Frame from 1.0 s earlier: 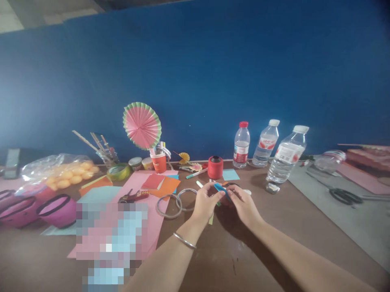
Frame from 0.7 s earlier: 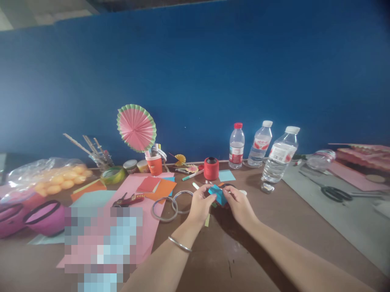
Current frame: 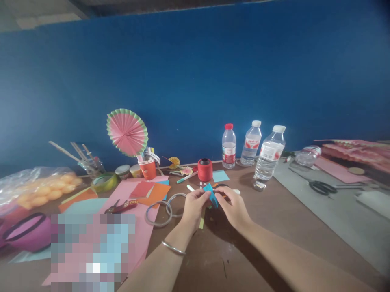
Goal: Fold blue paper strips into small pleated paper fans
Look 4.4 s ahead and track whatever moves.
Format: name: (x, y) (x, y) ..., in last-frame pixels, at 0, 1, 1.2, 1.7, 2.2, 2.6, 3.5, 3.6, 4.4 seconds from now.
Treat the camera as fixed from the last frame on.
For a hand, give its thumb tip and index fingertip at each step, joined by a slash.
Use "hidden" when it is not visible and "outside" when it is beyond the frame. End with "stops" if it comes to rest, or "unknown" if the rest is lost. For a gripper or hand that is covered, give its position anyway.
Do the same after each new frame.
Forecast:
small bright blue paper: (211, 194) (212, 194) (214, 195) (216, 201) (216, 201) (216, 204) (214, 204) (215, 207) (216, 198)
left hand: (211, 192)/(212, 194) (207, 191)/(204, 192) (210, 194)/(205, 189) (211, 195)/(211, 191) (209, 194)/(211, 192) (211, 195)/(214, 197) (207, 196)/(209, 198) (208, 198)/(210, 199) (207, 193)/(207, 187)
right hand: (217, 195)/(214, 193) (221, 189)/(219, 193) (221, 188)/(219, 188) (218, 195)/(215, 190) (218, 192)/(217, 192) (217, 195)/(216, 195) (216, 195)/(216, 196) (215, 197)/(215, 200) (219, 190)/(216, 191)

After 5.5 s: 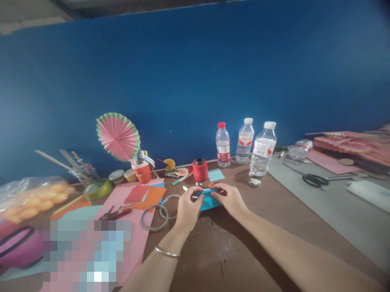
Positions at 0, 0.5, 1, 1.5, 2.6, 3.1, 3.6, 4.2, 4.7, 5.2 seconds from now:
left hand: (203, 195)/(204, 191) (206, 197)/(208, 195) (203, 195)/(205, 195) (204, 197)/(204, 192) (204, 194)/(203, 192) (199, 190)/(198, 190) (204, 194)/(205, 191) (207, 198)/(208, 199) (203, 198)/(205, 198) (198, 199)/(200, 199)
right hand: (213, 193)/(210, 189) (213, 195)/(210, 195) (217, 191)/(216, 193) (212, 193)/(210, 192) (213, 196)/(210, 190) (211, 196)/(207, 192) (213, 194)/(209, 191) (215, 196)/(214, 197) stops

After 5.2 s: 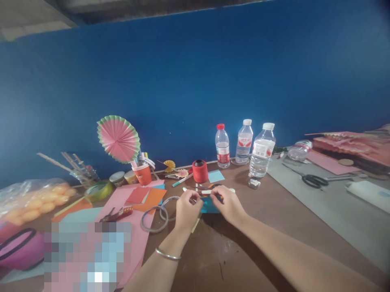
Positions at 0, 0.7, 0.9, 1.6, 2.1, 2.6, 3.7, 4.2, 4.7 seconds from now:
left hand: (198, 200)/(199, 201) (202, 196)/(200, 194) (202, 196)/(200, 192) (202, 196)/(202, 196) (203, 196)/(203, 195) (204, 197)/(203, 195) (199, 192)/(201, 195) (202, 197)/(206, 196) (204, 196)/(205, 192)
right hand: (214, 195)/(213, 198) (214, 190)/(212, 190) (213, 192)/(210, 191) (212, 195)/(209, 194) (213, 195)/(208, 193) (210, 198)/(208, 189) (215, 189)/(214, 191) (219, 192)/(212, 193) (212, 196)/(208, 191)

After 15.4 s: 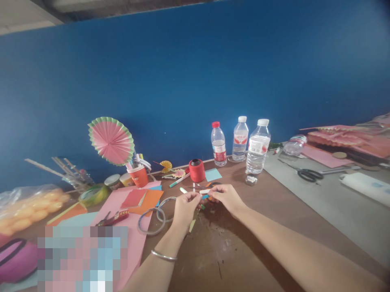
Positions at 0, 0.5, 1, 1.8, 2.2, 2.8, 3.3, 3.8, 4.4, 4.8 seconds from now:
right hand: (211, 193)/(210, 198) (210, 194)/(210, 198) (210, 192)/(210, 198) (213, 196)/(212, 199) (213, 197)/(213, 199) (207, 201)/(207, 203) (213, 198)/(212, 202) (213, 197)/(212, 201) (211, 196)/(212, 200) (214, 186)/(211, 187)

